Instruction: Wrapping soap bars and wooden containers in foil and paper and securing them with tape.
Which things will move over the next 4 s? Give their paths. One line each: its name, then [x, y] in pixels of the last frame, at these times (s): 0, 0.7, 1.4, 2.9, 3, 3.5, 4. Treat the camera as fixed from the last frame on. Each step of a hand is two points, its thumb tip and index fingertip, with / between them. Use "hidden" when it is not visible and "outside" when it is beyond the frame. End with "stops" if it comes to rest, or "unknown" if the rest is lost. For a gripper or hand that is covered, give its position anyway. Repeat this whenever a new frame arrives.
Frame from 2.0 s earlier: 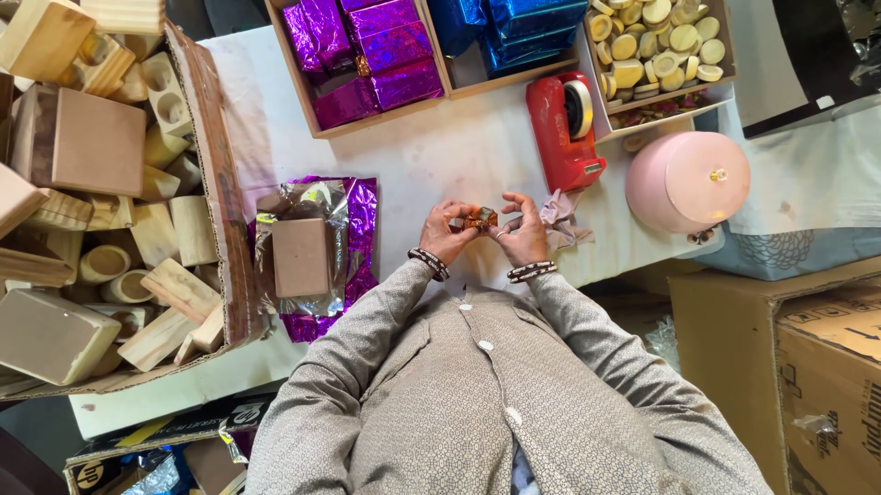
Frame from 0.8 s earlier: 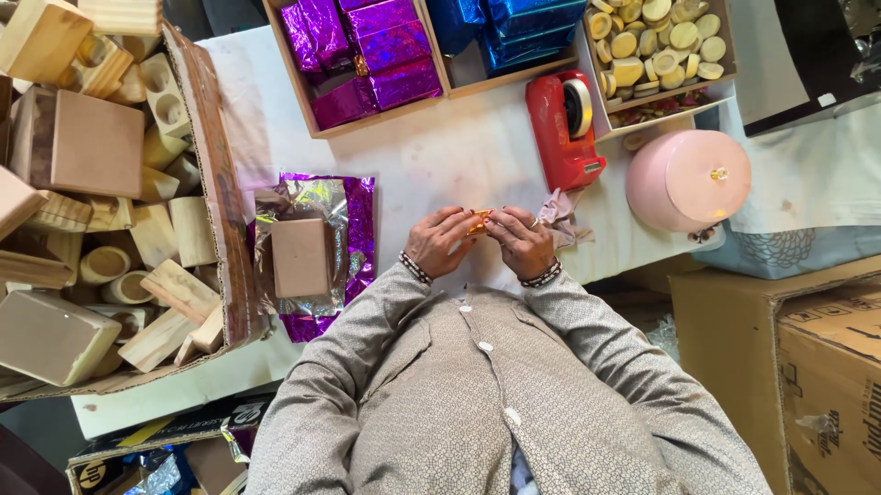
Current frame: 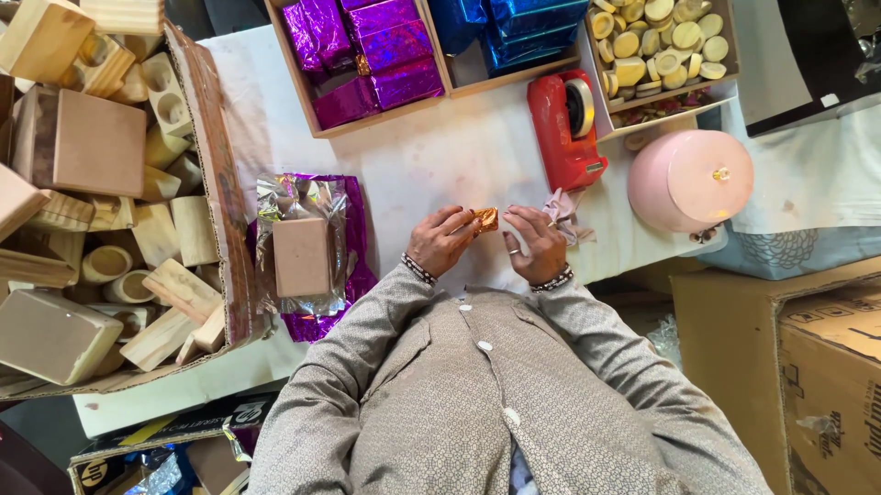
right hand: [504, 233]/[505, 215] [558, 202]/[557, 193] [592, 157]/[594, 158] [593, 176]/[592, 178] [592, 176]/[591, 179] [598, 186]/[601, 190] [494, 224]/[497, 230]

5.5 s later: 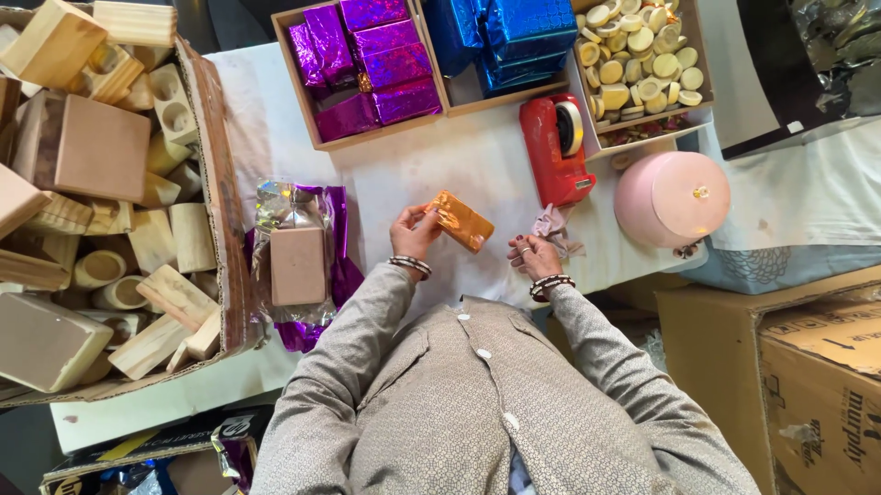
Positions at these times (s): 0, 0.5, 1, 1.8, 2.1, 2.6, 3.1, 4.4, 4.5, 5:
orange foil-wrapped bar: [461, 221] [461, 218] [466, 216] [458, 210] [460, 202] [411, 79] [374, 70] [381, 72] [377, 74] [358, 81]
left hand: [436, 212]/[432, 205] [430, 216]/[426, 209] [408, 201]/[435, 215] [419, 214]/[422, 200] [417, 219]/[419, 208] [426, 237]/[419, 239] [432, 238]/[422, 239] stops
right hand: [517, 237]/[510, 245] [497, 225]/[490, 225] [491, 241]/[496, 214] [488, 219]/[490, 198] [483, 208]/[487, 181] [427, 88]/[436, 53] [370, 64]/[383, 31] [380, 63]/[388, 38] [382, 67]/[384, 37] [366, 79]/[357, 40]

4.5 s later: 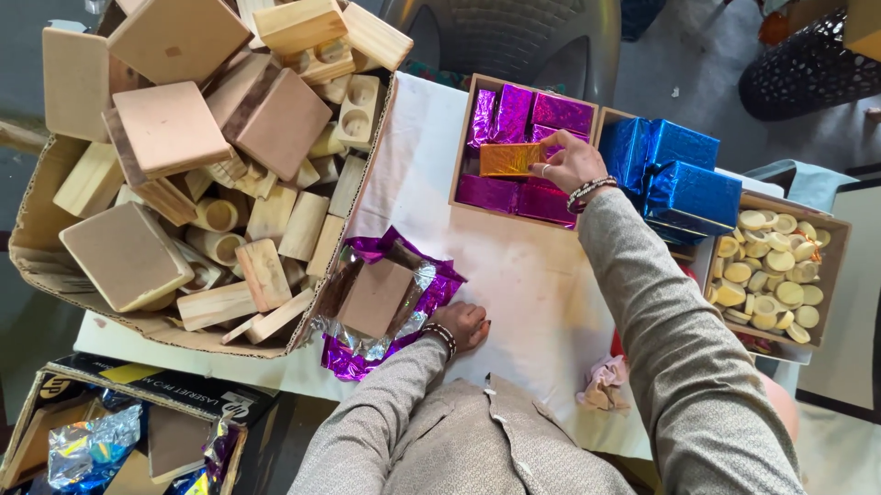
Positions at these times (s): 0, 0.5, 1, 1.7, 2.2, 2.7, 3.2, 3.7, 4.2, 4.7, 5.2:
orange foil-wrapped bar: [509, 159] [492, 158] [491, 157] [491, 162] [495, 161] [497, 163] [504, 155] stops
left hand: [483, 322]/[477, 320] [483, 323]/[477, 319] [483, 322]/[477, 320] [484, 321]/[477, 320] [485, 321]/[479, 319] [486, 321]/[479, 319] [486, 320]/[480, 317] [487, 313]/[480, 311] [520, 186]/[503, 151] [526, 215]/[516, 170] [496, 370]/[509, 333]
right hand: [532, 170]/[545, 147] [516, 174]/[527, 141] [522, 172]/[514, 143] [527, 176]/[505, 151] [530, 177]/[520, 158] [537, 168]/[532, 157] [539, 212]/[541, 199] [540, 350]/[572, 316] [526, 357]/[568, 316] stops

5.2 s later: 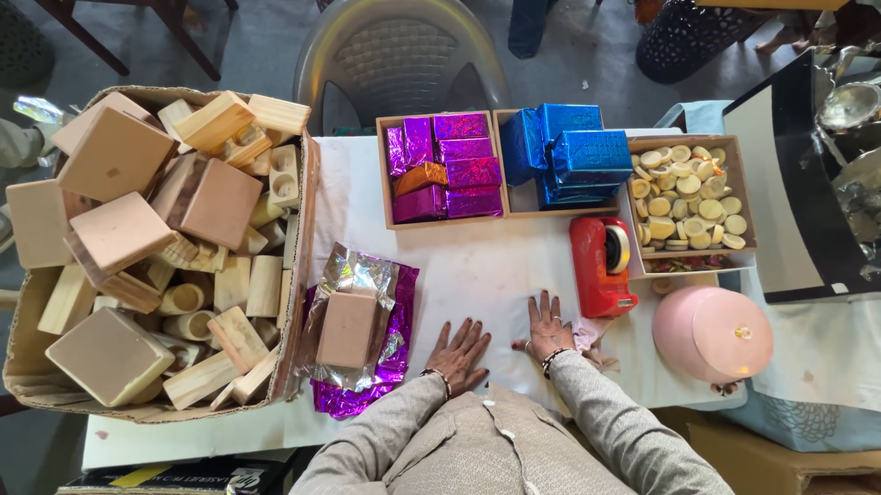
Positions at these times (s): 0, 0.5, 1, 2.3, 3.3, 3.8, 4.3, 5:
pale pink cloth: [589, 338] [589, 338] hidden hidden [534, 313] [534, 322] [499, 355] [532, 348]
pale wooden blocks: [238, 341] [238, 341] [238, 341] [238, 341] [230, 324] [285, 286] [463, 303] [491, 332]
left hand: [486, 372]/[488, 333] [487, 371]/[489, 333] [461, 344]/[458, 314] [403, 343]/[388, 322] [246, 326]/[211, 324] [251, 286]/[262, 284] [441, 288]/[427, 272] [498, 316]/[475, 303]
right hand: [510, 349]/[533, 296] [512, 349]/[534, 296] [549, 350]/[557, 319] [539, 346]/[535, 321] [531, 340]/[532, 318] [533, 337]/[533, 320] [485, 335]/[477, 331] [525, 323]/[519, 318]

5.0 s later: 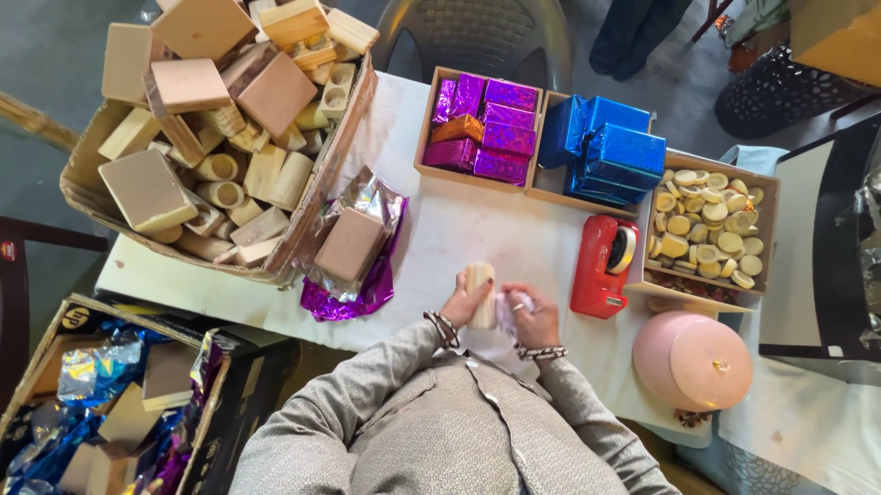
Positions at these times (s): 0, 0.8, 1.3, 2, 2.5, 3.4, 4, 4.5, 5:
pale pink cloth: [509, 311] [524, 267] [502, 264] [523, 260] [507, 271] [505, 302] [524, 287] [540, 257] [529, 267]
pale wooden blocks: [479, 294] [506, 304] [503, 308] [511, 310] [504, 316] [488, 267] [508, 282] [511, 299] [511, 309]
left hand: [491, 281]/[476, 268] [506, 280]/[518, 287] [504, 278]/[515, 288] [509, 294]/[515, 285] [506, 284]/[513, 279] [480, 248]/[463, 245] [507, 276]/[506, 263] [504, 281]/[508, 270] [509, 287]/[514, 278]
right hand: [513, 291]/[509, 286] [532, 240]/[527, 243] [515, 247]/[509, 247] [534, 249]/[526, 252] [519, 261]/[513, 261] [533, 279]/[511, 264] [523, 289]/[521, 278] [549, 255]/[538, 252] [539, 259]/[525, 258]

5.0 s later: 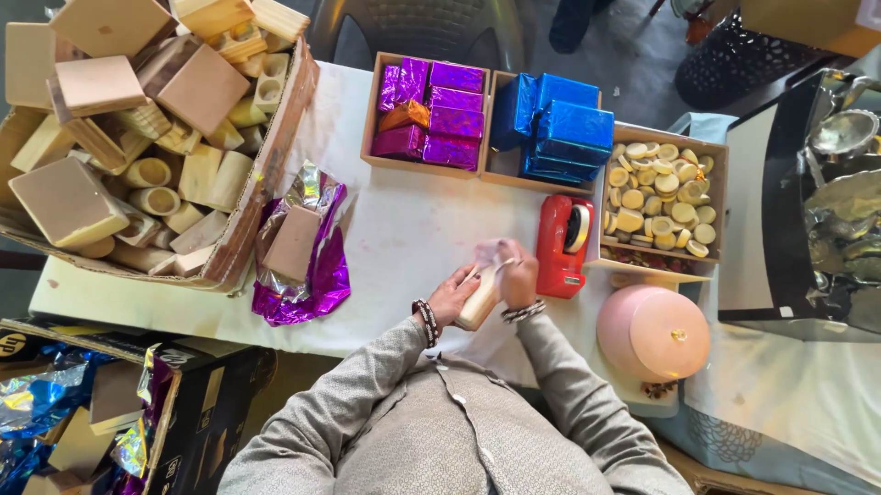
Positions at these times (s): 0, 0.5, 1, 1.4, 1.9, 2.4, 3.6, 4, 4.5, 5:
pale pink cloth: [493, 256] [490, 278] [501, 245] [443, 284] [493, 244] [498, 250] [486, 250] [457, 277] [443, 297] [488, 274]
pale wooden blocks: [479, 298] [465, 251] [478, 282] [465, 265] [470, 297] [473, 302] [473, 306] [470, 268] [464, 267] [463, 282]
left hand: [475, 276]/[482, 267] [461, 255]/[435, 221] [476, 288]/[476, 267] [454, 261]/[458, 247] [468, 274]/[473, 262] [472, 271]/[479, 262] [469, 265]/[483, 263] [457, 261]/[470, 252] [449, 256]/[465, 248] [461, 256]/[460, 255]
right hand: [502, 246]/[488, 247] [486, 266]/[484, 250] [495, 245]/[490, 240] [438, 301]/[431, 284] [492, 239]/[484, 243] [502, 245]/[486, 254] [485, 249]/[472, 242] [457, 284]/[447, 270] [452, 287]/[443, 271] [486, 263]/[476, 261]

